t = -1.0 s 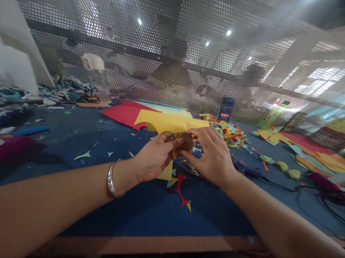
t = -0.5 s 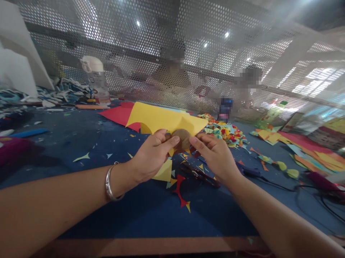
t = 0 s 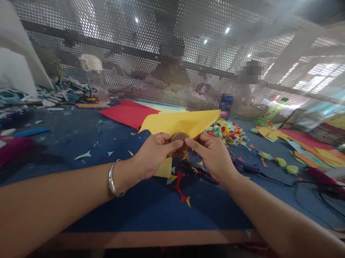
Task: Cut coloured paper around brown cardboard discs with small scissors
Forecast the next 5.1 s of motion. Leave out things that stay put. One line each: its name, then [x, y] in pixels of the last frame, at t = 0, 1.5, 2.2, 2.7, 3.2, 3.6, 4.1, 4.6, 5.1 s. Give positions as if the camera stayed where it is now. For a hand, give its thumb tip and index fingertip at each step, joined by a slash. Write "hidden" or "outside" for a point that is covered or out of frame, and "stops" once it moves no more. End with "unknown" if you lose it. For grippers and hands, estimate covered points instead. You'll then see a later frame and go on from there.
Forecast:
yellow paper sheet: [179, 123] [173, 128] [177, 130] [179, 132] [184, 132] [189, 135] [187, 133] [184, 133] [184, 137]
brown cardboard disc: [180, 140] [176, 137] [182, 141] [183, 142] [184, 143] [183, 143] [182, 142] [173, 135] [175, 142]
small scissors: [197, 171] [195, 144] [195, 143] [195, 142] [196, 141] [194, 141] [195, 141] [194, 145] [204, 147]
left hand: [189, 141]/[185, 142] [187, 136]/[181, 141] [189, 140]/[188, 140] [193, 142]/[191, 142] [193, 145]/[187, 139] [190, 144]/[187, 137] [190, 143]/[190, 138] [182, 136]/[180, 134] [183, 146]/[182, 143]
right hand: [186, 138]/[188, 146] [190, 145]/[193, 149] [192, 142]/[195, 153] [193, 142]/[197, 155] [196, 141]/[200, 156] [195, 143]/[196, 155] [195, 143]/[196, 155] [192, 150]/[193, 163] [204, 146]/[203, 161]

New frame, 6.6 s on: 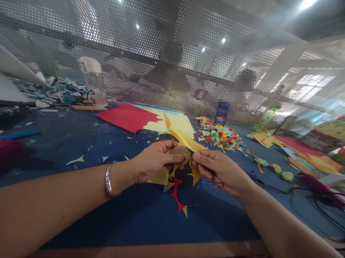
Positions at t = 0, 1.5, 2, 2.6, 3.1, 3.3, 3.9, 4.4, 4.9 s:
yellow paper sheet: [184, 140] [184, 140] [185, 141] [187, 142] [189, 143] [188, 143] [187, 145] [184, 150] [184, 150]
brown cardboard disc: [181, 155] [181, 155] [182, 156] [182, 156] [183, 157] [183, 158] [181, 160] [182, 166] [183, 168]
small scissors: [194, 155] [195, 155] [195, 155] [196, 155] [196, 156] [196, 157] [196, 158] [198, 148] [192, 154]
left hand: [188, 157]/[183, 154] [189, 158]/[185, 154] [188, 159]/[185, 154] [189, 161]/[186, 157] [190, 162]/[189, 158] [189, 163]/[189, 158] [187, 166]/[191, 165] [189, 174]/[185, 172] [190, 178]/[191, 155]
right hand: [192, 153]/[195, 167] [193, 153]/[195, 166] [193, 153]/[196, 166] [193, 155]/[199, 167] [194, 155]/[200, 168] [194, 156]/[201, 168] [193, 161]/[200, 170] [192, 157]/[197, 159] [187, 166]/[192, 159]

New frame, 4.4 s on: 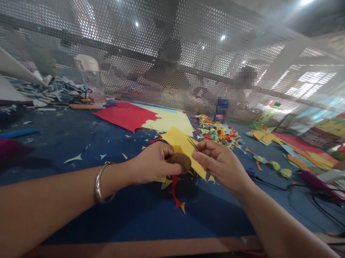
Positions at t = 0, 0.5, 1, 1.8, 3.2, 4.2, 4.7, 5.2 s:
brown cardboard disc: [180, 163] [181, 166] [186, 153] [182, 149] [181, 152] [182, 156] stops
small scissors: [195, 145] [190, 151] [199, 142] [195, 148] [195, 150] [197, 153] stops
left hand: [186, 172]/[183, 170] [187, 175]/[188, 152] [191, 154]/[186, 149] [186, 149]/[181, 146] [185, 152]/[182, 151] [186, 156]/[182, 146] [184, 155]/[180, 138] [184, 156]/[182, 136]
right hand: [190, 154]/[194, 157] [184, 163]/[189, 157] [191, 151]/[196, 147] [194, 147]/[194, 161] [194, 152]/[197, 163] [193, 157]/[207, 167] [194, 155]/[199, 166] [193, 155]/[198, 166]

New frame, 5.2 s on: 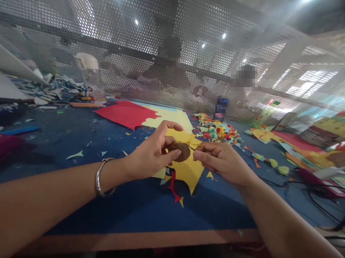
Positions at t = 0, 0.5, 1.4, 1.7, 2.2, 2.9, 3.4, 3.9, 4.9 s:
left hand: [183, 152]/[181, 133] [182, 153]/[183, 125] [181, 157]/[186, 132] [183, 155]/[185, 130] [187, 156]/[182, 138] [189, 156]/[184, 156] [186, 151]/[184, 148] [186, 153]/[186, 150] [186, 155]/[189, 153]
right hand: [192, 152]/[197, 163] [192, 152]/[196, 162] [189, 160]/[193, 165] [191, 156]/[195, 161] [185, 155]/[192, 151] [187, 154]/[191, 153] [191, 150]/[193, 160] [192, 151]/[194, 162] [190, 156]/[196, 165]

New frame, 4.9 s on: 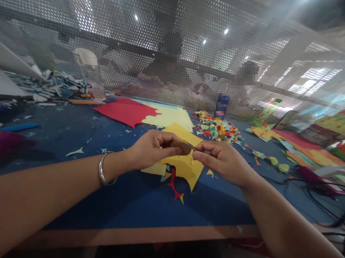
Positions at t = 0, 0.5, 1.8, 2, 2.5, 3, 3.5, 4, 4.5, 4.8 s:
brown cardboard disc: [181, 148] [181, 150] [176, 143] [177, 144] [180, 145] [173, 146] [171, 139] [172, 137] [159, 131] [161, 131]
small scissors: [194, 148] [193, 148] [193, 139] [192, 142] [191, 143] [193, 141] [193, 150] [191, 155] [194, 157] [195, 157]
yellow paper circle: hidden hidden hidden hidden hidden [169, 136] [169, 145] stops
left hand: [186, 152]/[190, 150] [187, 155]/[186, 154] [180, 144]/[171, 135] [180, 145]/[171, 135] [183, 147]/[171, 137] [178, 145]/[174, 140] [173, 138]/[167, 139] [173, 137]/[170, 128] [162, 134]/[161, 127] [168, 136]/[161, 130]
right hand: [190, 152]/[196, 162] [191, 154]/[196, 163] [190, 147]/[195, 154] [188, 148]/[195, 156] [188, 148]/[193, 158] [188, 147]/[197, 155] [188, 154]/[194, 157] [189, 158]/[193, 159] [193, 158]/[193, 156] [194, 159]/[193, 156]

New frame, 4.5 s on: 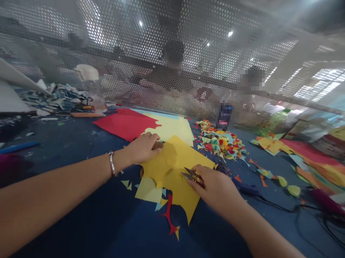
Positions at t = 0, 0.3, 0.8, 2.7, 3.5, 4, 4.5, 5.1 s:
yellow paper sheet: [176, 170] [176, 170] [178, 172] [174, 147] stops
brown cardboard disc: [158, 145] [161, 144] [164, 156] [161, 144] [161, 144] hidden hidden hidden
small scissors: [194, 177] [194, 177] [197, 175] [193, 178] [193, 180] [192, 184] stops
red paper sheet: [126, 124] [126, 124] [126, 124] [126, 123] [125, 118] [194, 110] [206, 150] [171, 111]
left hand: [161, 150]/[160, 142] [167, 151]/[160, 144] [169, 152]/[163, 148] [143, 133]/[144, 127] [138, 125]/[138, 124] [166, 127]/[184, 115] [180, 137]/[176, 118] [178, 125]/[184, 123]
right hand: [192, 179]/[192, 176] [193, 179]/[193, 175] [194, 178]/[195, 175] [194, 183]/[194, 177] [193, 184]/[194, 179] [190, 174]/[192, 169] unknown

